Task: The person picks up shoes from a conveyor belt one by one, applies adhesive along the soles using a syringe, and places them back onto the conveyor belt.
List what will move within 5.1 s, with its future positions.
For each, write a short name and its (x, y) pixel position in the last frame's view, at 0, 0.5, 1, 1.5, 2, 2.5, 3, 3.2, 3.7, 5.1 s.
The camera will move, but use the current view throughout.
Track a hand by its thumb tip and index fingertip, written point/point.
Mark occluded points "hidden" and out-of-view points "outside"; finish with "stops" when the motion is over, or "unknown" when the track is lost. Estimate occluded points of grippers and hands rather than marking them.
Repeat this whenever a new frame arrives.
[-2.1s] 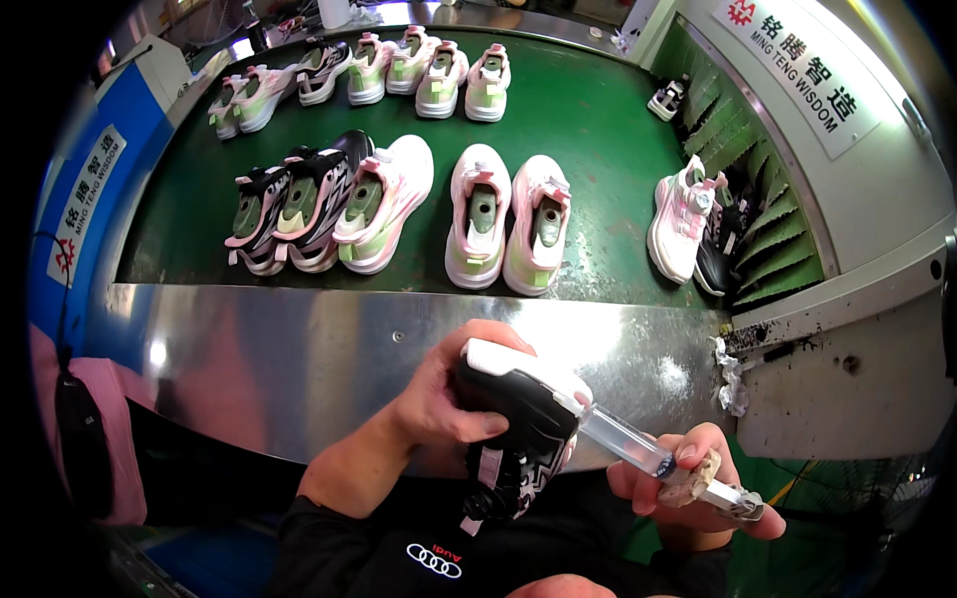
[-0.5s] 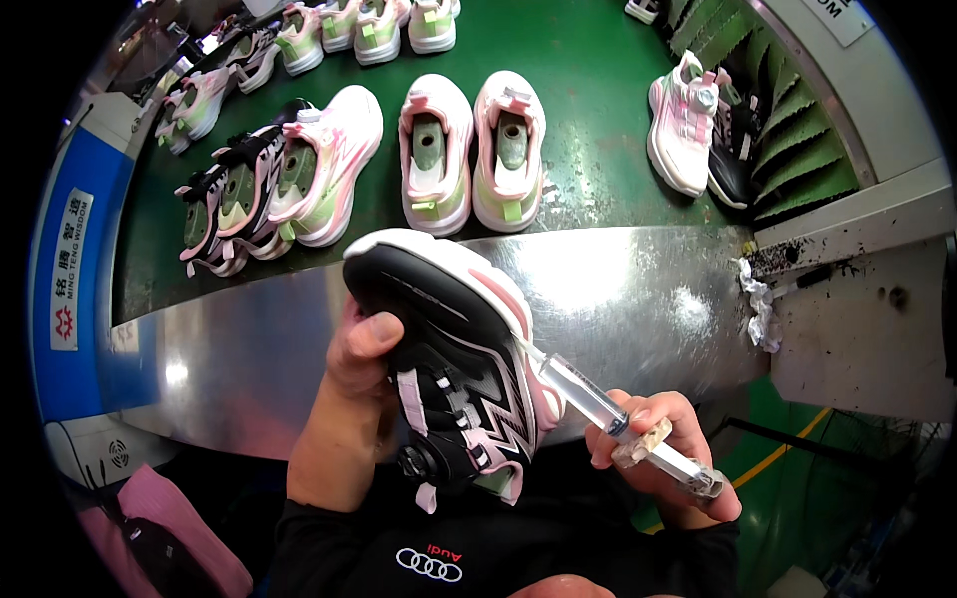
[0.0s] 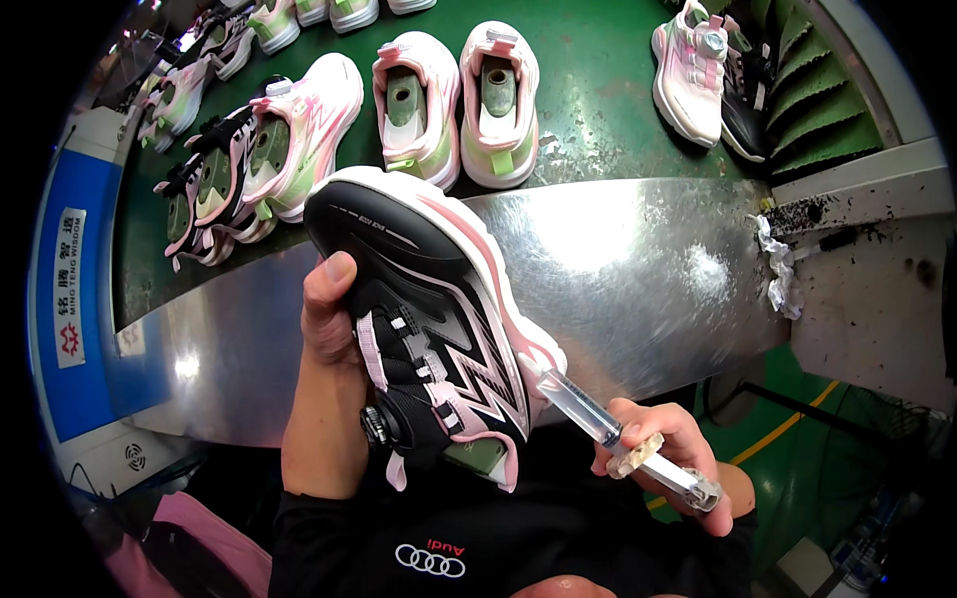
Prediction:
clear glue syringe: (616, 437) (614, 464) (615, 446) (584, 426) (559, 435) (549, 455) (563, 496) (599, 532) (659, 557) (604, 517)
black and pink sneaker: (437, 321) (436, 318) (420, 327) (368, 348) (389, 376) (411, 391) (443, 398) (452, 406) (499, 413) (478, 393)
left hand: (328, 261)/(389, 203) (322, 239)/(378, 201) (302, 235)/(348, 205) (262, 328)/(278, 306) (303, 439)/(306, 386) (345, 478)/(351, 417) (425, 504)/(438, 430) (452, 506)/(484, 441) (540, 458)/(571, 406) (555, 421)/(596, 388)
right hand: (731, 536)/(619, 432) (715, 553)/(619, 463) (711, 529)/(616, 445) (661, 525)/(582, 420) (609, 542)/(551, 434) (591, 561)/(545, 453) outside/(557, 497) outside/(595, 533) outside/(661, 572) (556, 578)/(583, 539)

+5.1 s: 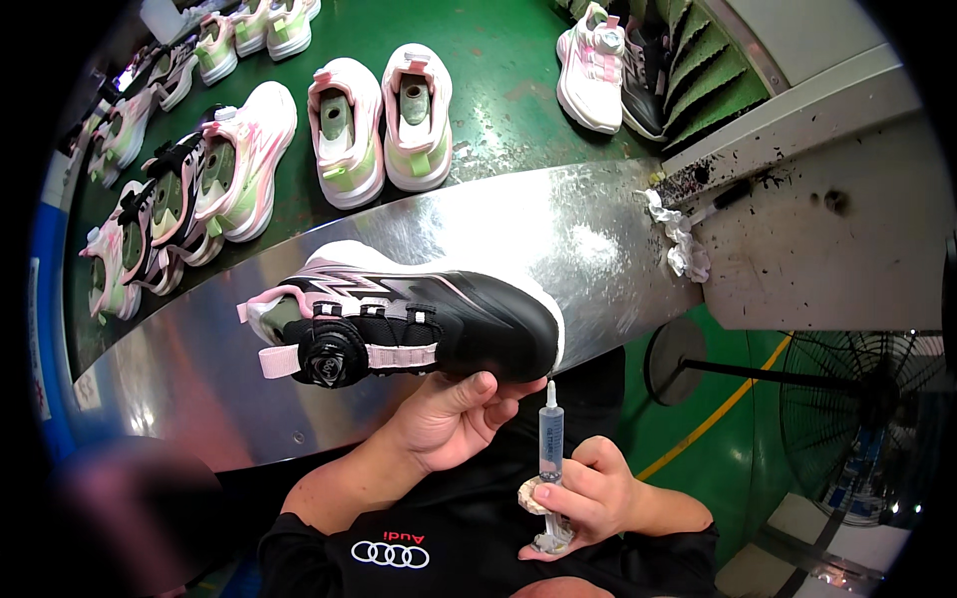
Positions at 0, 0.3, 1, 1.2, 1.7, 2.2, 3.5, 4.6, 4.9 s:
clear glue syringe: (550, 471) (551, 470) (621, 327) (602, 290) (608, 277) (605, 271) (614, 346) (510, 421) (507, 424)
black and pink sneaker: (401, 318) (403, 318) (357, 384) (371, 376) (556, 80) stops
pink and white sneaker: (417, 117) (417, 117) (417, 117) (417, 117) (417, 117) (429, 91) (382, 334) (328, 408) (323, 400)
left hand: (480, 378)/(512, 347) (482, 378)/(514, 344) (383, 489)/(410, 427) (375, 493)/(376, 403) (522, 203)/(505, 186) (462, 136)/(410, 69) (337, 243)/(337, 198) (350, 416)/(320, 296) (342, 409)/(315, 286)
right hand: (524, 546)/(534, 490) (522, 545)/(536, 487) (562, 414)/(621, 327) (545, 364)/(601, 282) (556, 354)/(610, 278) (552, 348)/(602, 271) (629, 450)/(610, 325) (785, 489)/(540, 409) (778, 503)/(537, 423)

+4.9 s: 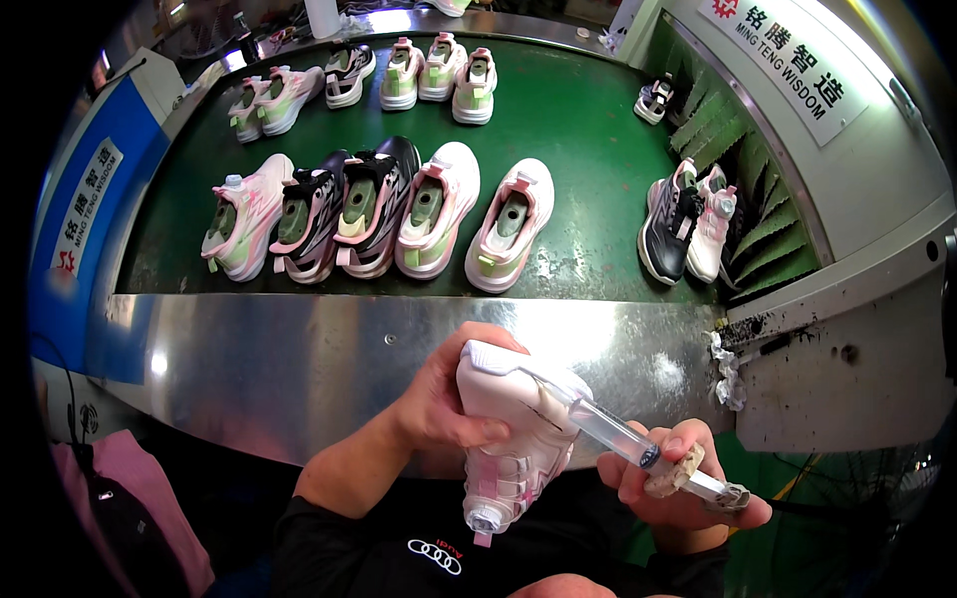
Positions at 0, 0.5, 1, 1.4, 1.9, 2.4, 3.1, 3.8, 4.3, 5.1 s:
clear glue syringe: (649, 456) (642, 452) (612, 462) (599, 497) (596, 507) (587, 497) (560, 486) (566, 507) (621, 552) (651, 559)
pink and white sneaker: (516, 431) (513, 405) (503, 381) (498, 381) (481, 383) (424, 400) (407, 428) (467, 434) (533, 433) (585, 428)
left hand: (502, 442)/(515, 351) (476, 400)/(481, 310) (442, 329)/(474, 300) (425, 305)/(470, 295) (417, 287)/(453, 282) (350, 303)/(379, 299) (315, 438)/(326, 424) (411, 529)/(418, 470) (503, 523)/(530, 484) (584, 477)/(596, 424)
right hand: (775, 511)/(675, 450) (747, 519)/(656, 445) (702, 519)/(618, 452) (678, 567)/(603, 492) (664, 576)/(599, 506) (644, 567)/(589, 495) (594, 571)/(560, 485) (601, 596)/(566, 505) outside/(620, 553) outside/(653, 565)

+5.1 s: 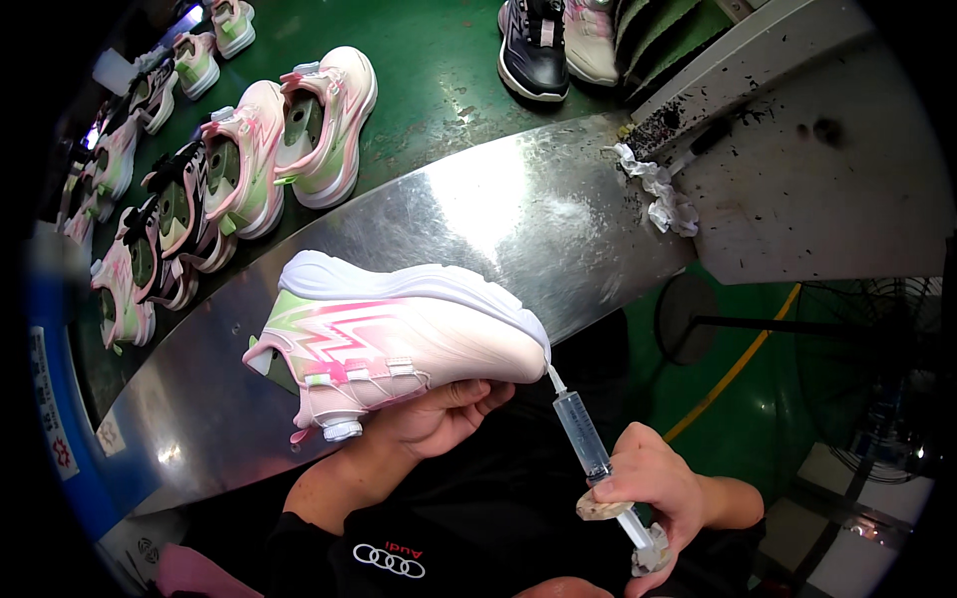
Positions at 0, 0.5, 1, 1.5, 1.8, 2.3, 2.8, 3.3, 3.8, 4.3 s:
clear glue syringe: (601, 478) (568, 468) (555, 463) (615, 337) (562, 270) (575, 258) (569, 249) (587, 287) (605, 313) (609, 361)
pink and white sneaker: (396, 341) (391, 316) (379, 311) (366, 382) (365, 323) (472, 30) stops
pink and white sneaker: (327, 127) (327, 127) (327, 127) (327, 127) (327, 127) (327, 127) (340, 104) (304, 345) (363, 332) (279, 406)
left hand: (481, 386)/(482, 310) (471, 371)/(488, 330) (469, 368)/(497, 324) (428, 471)/(446, 399) (390, 430)/(389, 341) (388, 209)/(342, 183) (375, 140)/(316, 90) (356, 424)/(283, 349) (309, 231)/(305, 249) (279, 343)/(269, 246)
right hand: outside/(596, 495) (555, 560)/(549, 490) (535, 541)/(536, 484) (565, 439)/(608, 347) (532, 352)/(564, 259) (540, 335)/(580, 250) (533, 330)/(573, 246) (572, 375)/(585, 273) (617, 395)/(611, 280) (754, 479)/(597, 321)

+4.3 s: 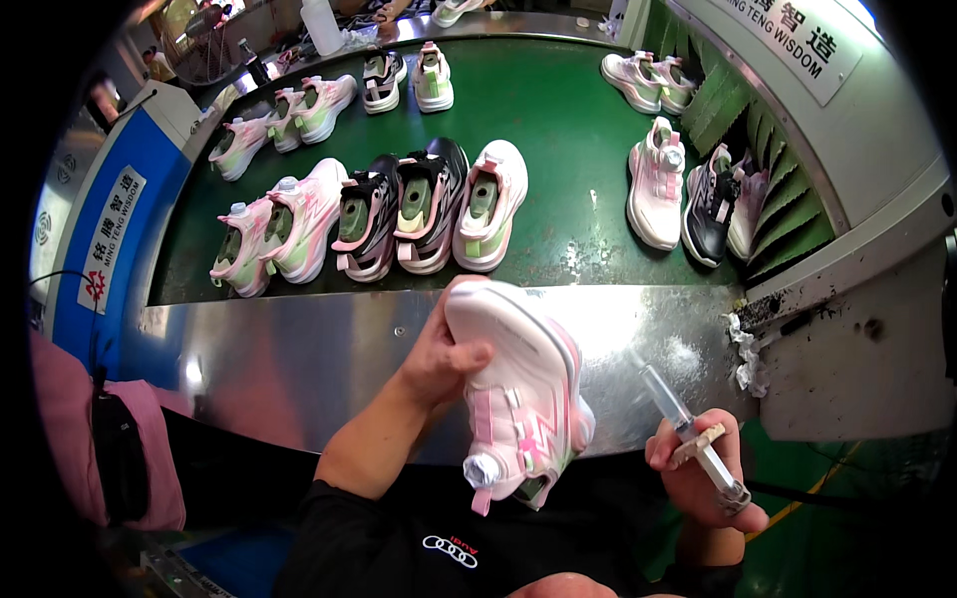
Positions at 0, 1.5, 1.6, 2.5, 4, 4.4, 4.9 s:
clear glue syringe: (692, 438) (630, 446) (631, 445) (608, 486) (593, 479) (576, 478) (566, 494)
pink and white sneaker: (519, 392) (482, 381) (486, 376) (521, 359) (453, 397) (426, 413) (456, 430)
left hand: (493, 357)/(498, 290) (486, 396)/(493, 312) (485, 393)/(492, 311) (439, 316)/(475, 291) (360, 361)/(377, 340) (333, 422)/(338, 396) (378, 495)/(381, 443)
right hand: (757, 534)/(692, 415) (743, 533)/(647, 447) (740, 533)/(647, 446) (681, 571)/(609, 482) (632, 560)/(592, 473) (603, 566)/(576, 477) (584, 585)/(570, 490)

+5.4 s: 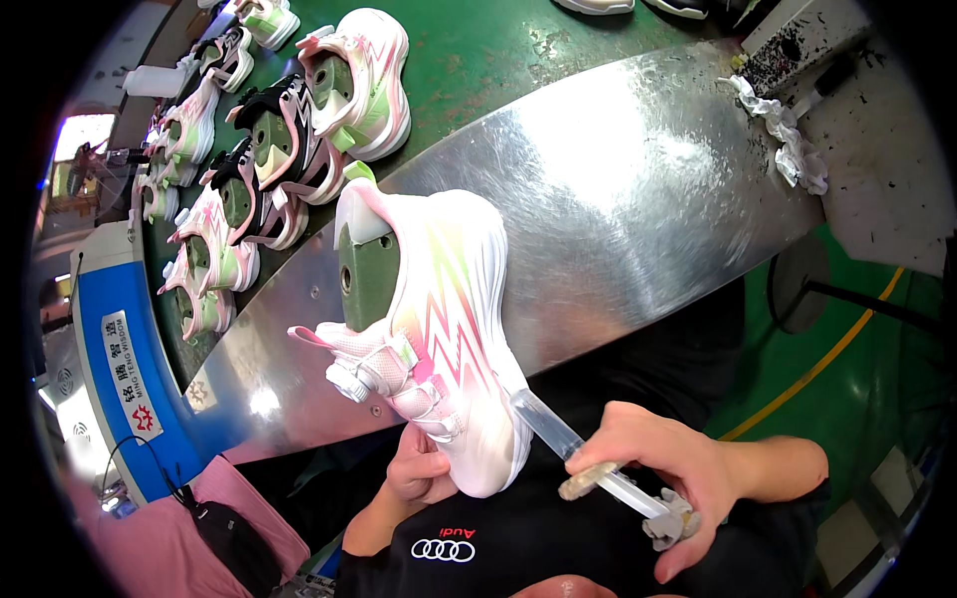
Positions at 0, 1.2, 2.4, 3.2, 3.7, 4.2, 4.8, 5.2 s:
clear glue syringe: (586, 457) (701, 496) (649, 461) (744, 392) (722, 484) (712, 494) (756, 444) (741, 431)
pink and white sneaker: (434, 336) (499, 300) (473, 266) (483, 317) (483, 321) (480, 322) stops
left hand: (443, 465)/(460, 386) (592, 371)/(606, 275) (561, 336)/(610, 300) (573, 378)/(593, 301) (569, 387)/(583, 296) unknown
right hand: (650, 579)/(573, 463) outside/(687, 530) (608, 538)/(623, 492) (733, 522)/(739, 375) outside/(726, 502) outside/(717, 519) (675, 590)/(751, 493) (695, 574)/(740, 448)

